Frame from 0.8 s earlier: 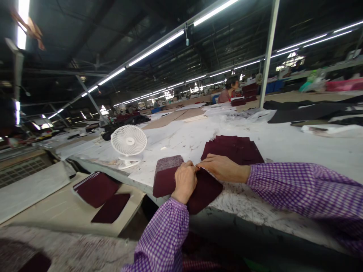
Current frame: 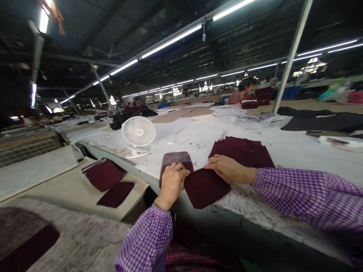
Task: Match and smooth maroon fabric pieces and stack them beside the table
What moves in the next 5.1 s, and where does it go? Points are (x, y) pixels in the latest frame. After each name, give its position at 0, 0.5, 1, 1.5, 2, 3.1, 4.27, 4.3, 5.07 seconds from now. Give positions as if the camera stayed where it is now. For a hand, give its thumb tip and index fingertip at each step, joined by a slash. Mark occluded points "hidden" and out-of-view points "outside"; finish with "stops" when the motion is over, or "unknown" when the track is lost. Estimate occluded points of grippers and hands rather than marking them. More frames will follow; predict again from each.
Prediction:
maroon fabric piece: (206, 188) (207, 188) (207, 187) (208, 186) (225, 157) (232, 156) (233, 143) (231, 144) (219, 129)
left hand: (188, 172)/(191, 175) (189, 174)/(191, 174) (180, 175)/(183, 174) (183, 181)/(181, 175) (178, 178)/(181, 178) (172, 170)/(175, 177) stops
right hand: (215, 168)/(204, 170) (210, 171)/(196, 173) (208, 169)/(190, 173) (200, 172)/(190, 168) (223, 144)/(225, 148) (215, 149)/(214, 139) (229, 134)/(230, 135) (227, 135)/(228, 136) (222, 124)/(217, 129)

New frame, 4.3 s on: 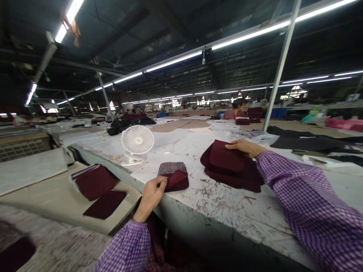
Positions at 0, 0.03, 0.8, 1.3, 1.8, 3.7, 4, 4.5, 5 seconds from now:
maroon fabric piece: (227, 157) (224, 158) (215, 143) (210, 160) (231, 165) stops
maroon fabric piece: (174, 177) (173, 177) (173, 176) (172, 177) (172, 177) (144, 180) (169, 172) (198, 199) (201, 202)
left hand: (167, 178)/(170, 185) (167, 178)/(170, 185) (167, 180)/(171, 186) (167, 179)/(171, 185) (167, 179)/(171, 185) (140, 166)/(141, 170) (156, 161)/(157, 161) (173, 176)/(178, 177) (197, 175)/(197, 179)
right hand: (224, 148)/(224, 149) (222, 149)/(222, 150) (217, 139)/(212, 142) (207, 149)/(208, 150) (223, 145)/(221, 141) (182, 182)/(179, 179) (186, 165)/(180, 186) (196, 188)/(187, 170) (201, 185)/(195, 169)

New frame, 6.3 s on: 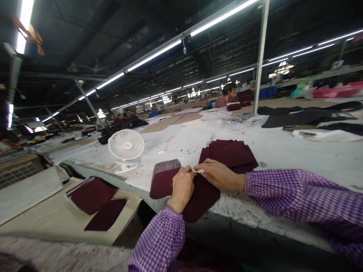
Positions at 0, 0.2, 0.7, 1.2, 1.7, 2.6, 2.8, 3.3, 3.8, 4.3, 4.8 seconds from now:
maroon fabric piece: (200, 197) (199, 198) (194, 199) (191, 200) (190, 201) (191, 198) (194, 199) (223, 160) (220, 155) stops
maroon fabric piece: (164, 178) (164, 178) (164, 178) (164, 178) (164, 178) (164, 178) (164, 178) (164, 178) (164, 180) (166, 180) (97, 202)
left hand: (194, 175)/(198, 176) (192, 176)/(196, 177) (178, 182)/(182, 186) (175, 185)/(178, 187) (170, 188)/(174, 190) (173, 193)/(177, 188) (172, 195)/(174, 189) (165, 193)/(170, 190) (160, 184)/(163, 186) (168, 182)/(168, 184) (95, 192)/(93, 191)
right hand: (204, 175)/(197, 172) (204, 175)/(196, 175) (207, 176)/(194, 178) (198, 178)/(184, 182) (198, 177)/(181, 183) (199, 175)/(191, 179) (194, 177)/(194, 174) (220, 147)/(217, 146) (200, 151)/(197, 154) (177, 181)/(171, 178) (178, 183)/(177, 180)

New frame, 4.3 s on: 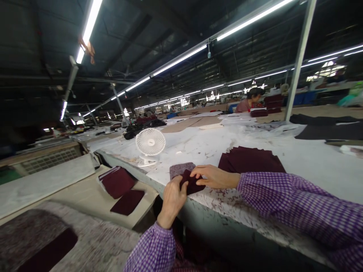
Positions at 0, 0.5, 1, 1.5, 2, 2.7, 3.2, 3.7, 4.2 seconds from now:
maroon fabric piece: (188, 179) (127, 187) (205, 186) (211, 199) (212, 202) stops
left hand: (187, 182)/(186, 183) (124, 179)/(123, 178) (209, 194)/(211, 195) (205, 177)/(207, 175) (206, 179)/(214, 179) (201, 181)/(207, 184) (191, 184)/(195, 186) (189, 186)/(191, 188) (183, 187)/(185, 190)
right hand: (196, 182)/(189, 179) (196, 185)/(194, 181) (206, 182)/(200, 173) (217, 184)/(209, 167) (221, 180)/(220, 185) (219, 181)/(211, 182) (220, 182)/(208, 184) (212, 181)/(195, 184) (205, 183)/(190, 186)

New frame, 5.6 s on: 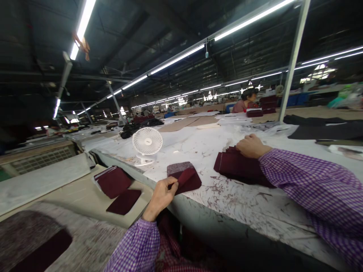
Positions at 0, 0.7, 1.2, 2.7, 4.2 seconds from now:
maroon fabric piece: (184, 178) (181, 177) (138, 173) (212, 201) (206, 200)
left hand: (177, 182)/(179, 189) (172, 171)/(174, 174) (138, 168)/(138, 171) (204, 177)/(210, 177) (188, 185)/(192, 186)
right hand: (238, 149)/(238, 151) (188, 178)/(190, 176) (191, 181)/(189, 177) (217, 180)/(217, 184) (213, 180)/(199, 184)

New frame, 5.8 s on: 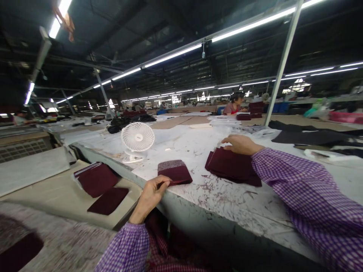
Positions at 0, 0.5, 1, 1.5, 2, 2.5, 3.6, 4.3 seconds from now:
maroon fabric piece: (175, 172) (173, 172) (174, 173) (183, 179) (195, 187) (201, 196) (202, 196) (199, 197)
left hand: (170, 181)/(173, 182) (176, 180)/(175, 177) (169, 168)/(168, 178) unknown
right hand: (223, 149)/(221, 146) (182, 174)/(184, 177) (182, 179)/(182, 175) (183, 180)/(181, 177) (197, 182)/(194, 164) (205, 180)/(198, 164) (208, 177)/(203, 178) (210, 177)/(199, 178)

